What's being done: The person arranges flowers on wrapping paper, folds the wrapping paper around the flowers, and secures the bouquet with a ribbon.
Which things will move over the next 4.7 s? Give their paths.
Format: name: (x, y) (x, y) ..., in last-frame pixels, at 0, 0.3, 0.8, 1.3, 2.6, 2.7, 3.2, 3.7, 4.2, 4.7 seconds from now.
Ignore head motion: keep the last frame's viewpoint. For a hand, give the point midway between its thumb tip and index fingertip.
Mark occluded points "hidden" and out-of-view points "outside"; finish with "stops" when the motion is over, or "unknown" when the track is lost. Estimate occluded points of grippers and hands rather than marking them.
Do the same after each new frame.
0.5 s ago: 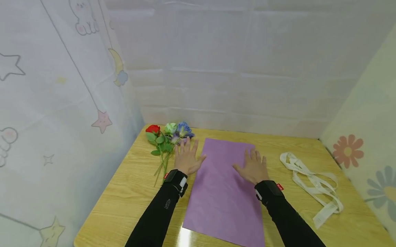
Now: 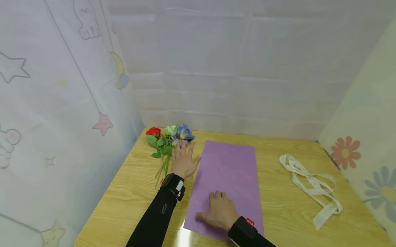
purple and pink wrapping paper: (226, 187) (227, 188) (227, 181) (227, 179) (239, 181) (240, 181) (235, 179) (231, 181) stops
left hand: (200, 150) (199, 150) (197, 161) (218, 186) (216, 191) (216, 191) (216, 192) (211, 184) (207, 185) (175, 162)
right hand: (208, 207) (208, 208) (223, 200) (232, 180) (303, 178) (293, 171) (259, 191) stops

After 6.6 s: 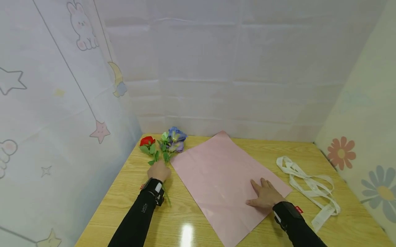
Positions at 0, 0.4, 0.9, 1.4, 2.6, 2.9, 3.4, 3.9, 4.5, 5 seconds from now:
blue flower: (176, 135) (184, 131) (211, 127) (221, 142) (234, 144) stops
red rose: (148, 143) (148, 143) (148, 143) (148, 143) (148, 143) (146, 145) (151, 131) (210, 119) (219, 140) (219, 140)
left hand: (168, 171) (171, 164) (201, 154) (226, 174) (155, 161) (153, 171) (158, 157) (211, 148) (226, 169) (200, 148)

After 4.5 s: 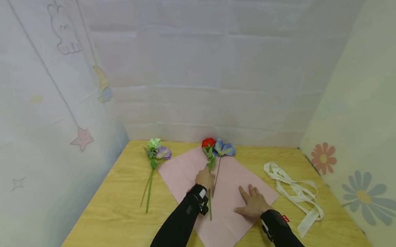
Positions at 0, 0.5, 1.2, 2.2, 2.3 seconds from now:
pale green rose: (154, 145) (154, 145) (155, 145) (182, 112) hidden
left hand: (215, 175) (189, 154) (153, 176) (184, 147) unknown

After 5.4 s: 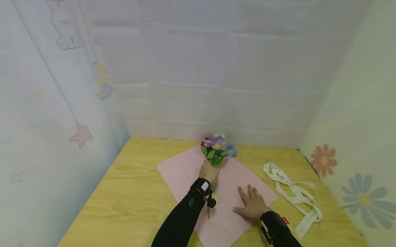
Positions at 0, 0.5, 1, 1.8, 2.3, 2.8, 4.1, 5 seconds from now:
purple and pink wrapping paper: (222, 193) (222, 193) (222, 193) (219, 192) (219, 189) (217, 183) stops
left hand: (217, 162) (217, 167) (202, 189) (197, 210) (204, 217) (203, 195) (198, 202) (211, 201)
right hand: (241, 200) (240, 198) (240, 201) (239, 219) (238, 223) (236, 201) (219, 206) unknown

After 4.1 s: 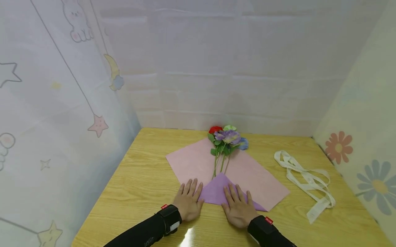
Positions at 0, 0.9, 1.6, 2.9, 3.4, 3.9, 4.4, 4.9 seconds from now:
purple and pink wrapping paper: (226, 176) (226, 176) (225, 175) (226, 176) (226, 176) (228, 176) (232, 174) (236, 174)
left hand: (208, 191) (221, 191) (201, 188) (189, 181) (190, 185) (189, 175) (201, 166) (215, 175)

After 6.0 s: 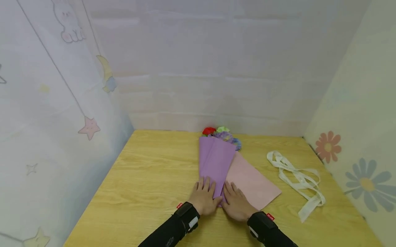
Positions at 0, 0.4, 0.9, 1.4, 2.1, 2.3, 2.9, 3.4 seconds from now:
left hand: (222, 191) (216, 192) (212, 189) (208, 171) (203, 145) (206, 159) (219, 184) unknown
right hand: (227, 194) (215, 192) (214, 190) (213, 192) (212, 195) (212, 193) (218, 190) unknown

